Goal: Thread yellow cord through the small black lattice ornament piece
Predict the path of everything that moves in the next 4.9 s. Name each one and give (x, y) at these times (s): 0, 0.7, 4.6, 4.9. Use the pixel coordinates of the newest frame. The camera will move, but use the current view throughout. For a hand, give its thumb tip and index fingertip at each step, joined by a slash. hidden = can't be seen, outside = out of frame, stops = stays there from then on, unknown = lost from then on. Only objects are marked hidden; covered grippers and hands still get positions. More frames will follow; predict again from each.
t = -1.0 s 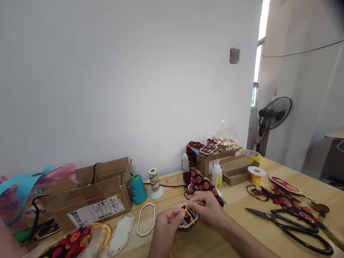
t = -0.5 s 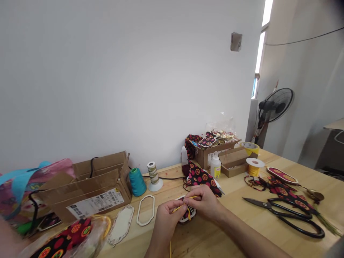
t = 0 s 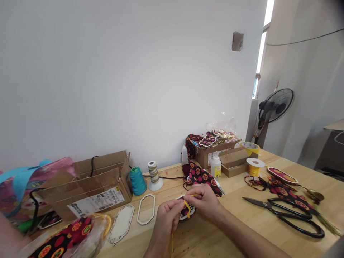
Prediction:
yellow cord: (187, 205) (187, 204) (177, 206) (182, 204)
black lattice ornament piece: (186, 209) (186, 209) (174, 208) (178, 206)
right hand: (185, 195)/(183, 200) (186, 193)/(185, 201) (181, 220)/(175, 214) (184, 198)/(188, 206)

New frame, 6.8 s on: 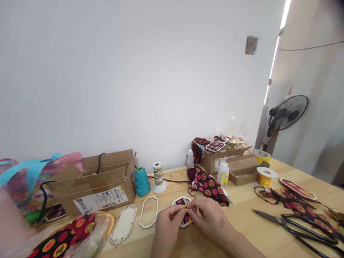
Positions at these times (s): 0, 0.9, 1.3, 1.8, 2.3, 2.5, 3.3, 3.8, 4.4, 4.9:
left hand: (188, 209)/(190, 206) (191, 210)/(187, 201) (191, 210)/(189, 205) (194, 213)/(193, 214) (193, 211)/(193, 209) (193, 211)/(193, 209) (192, 210)/(192, 210) (191, 206)/(193, 210) (189, 204)/(191, 207) (187, 205)/(190, 206)
right hand: (191, 209)/(188, 213) (191, 209)/(189, 217) (195, 206)/(193, 212) (199, 195)/(200, 200) (200, 189)/(200, 194) (201, 187)/(203, 194) (188, 207)/(185, 199) (191, 201)/(189, 208) stops

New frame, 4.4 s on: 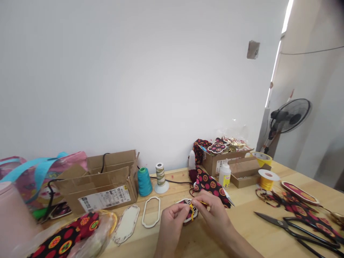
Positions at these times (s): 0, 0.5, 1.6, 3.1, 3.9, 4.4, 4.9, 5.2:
left hand: (191, 205)/(194, 208) (190, 205)/(192, 207) (193, 207)/(195, 205) (193, 210)/(194, 213) (191, 206)/(190, 213) (191, 207)/(191, 214) (191, 207)/(191, 215) (190, 207)/(190, 210)
right hand: (194, 200)/(191, 207) (194, 201)/(191, 209) (194, 199)/(193, 205) (193, 203)/(192, 208) (198, 193)/(199, 205) (190, 210)/(181, 203) (192, 212)/(185, 215) (192, 210)/(189, 213)

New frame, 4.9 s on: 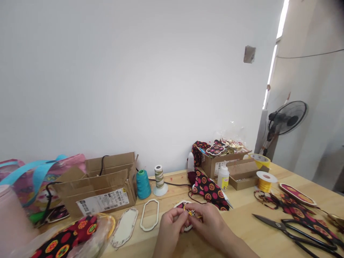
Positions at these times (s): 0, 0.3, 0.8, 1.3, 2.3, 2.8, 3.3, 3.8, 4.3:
left hand: (190, 210)/(190, 218) (189, 209)/(189, 213) (188, 211)/(188, 210) (191, 211)/(186, 204) (189, 212)/(188, 214) (193, 214)/(193, 215) (194, 212)/(194, 213) (191, 210)/(191, 211) (191, 211)/(190, 214)
right hand: (191, 215)/(184, 217) (191, 213)/(188, 216) (190, 215)/(188, 219) (189, 211)/(187, 215) (192, 214)/(189, 215) (192, 216)/(188, 220) (191, 211)/(188, 217) (196, 202)/(194, 209) (189, 220)/(183, 210)

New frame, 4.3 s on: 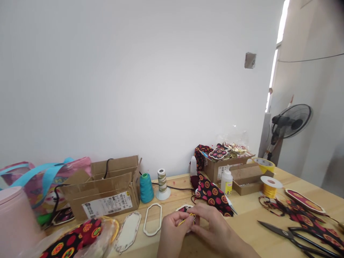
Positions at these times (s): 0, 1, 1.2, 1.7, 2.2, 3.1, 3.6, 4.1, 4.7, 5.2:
yellow cord: (190, 216) (195, 218) (195, 217) (195, 216) (193, 213) (194, 216) (196, 219) (194, 221) (194, 218) (197, 216)
black lattice ornament piece: (188, 216) (193, 225) (193, 225) (192, 222) stops
left hand: (195, 215)/(194, 219) (193, 216)/(195, 218) (193, 214)/(195, 216) (193, 213)/(195, 217) (196, 216)/(196, 210) (196, 216)/(194, 212) (196, 217)/(197, 222) (195, 214)/(195, 224) stops
right hand: (192, 224)/(186, 214) (194, 210)/(194, 224) (195, 207)/(199, 222) (196, 204)/(199, 217) (197, 204)/(196, 215) (198, 203)/(199, 216) (197, 206)/(198, 218) (202, 199)/(201, 210) (205, 201)/(203, 205) (203, 206)/(200, 206)

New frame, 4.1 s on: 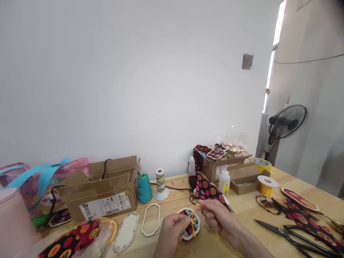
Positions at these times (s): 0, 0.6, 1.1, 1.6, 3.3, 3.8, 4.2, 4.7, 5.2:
yellow cord: (192, 221) (192, 218) (195, 215) (194, 220) (185, 221) (186, 221) (185, 221) (186, 221) (194, 218)
left hand: (193, 214)/(193, 224) (190, 213)/(192, 221) (192, 215)/(192, 223) (200, 224)/(199, 220) (188, 209)/(187, 215) (188, 211)/(187, 214) (188, 213)/(184, 212) (189, 213)/(186, 211) (195, 219)/(197, 220)
right hand: (200, 199)/(199, 209) (203, 201)/(201, 205) (201, 206)/(198, 206) (195, 217)/(193, 224) unknown

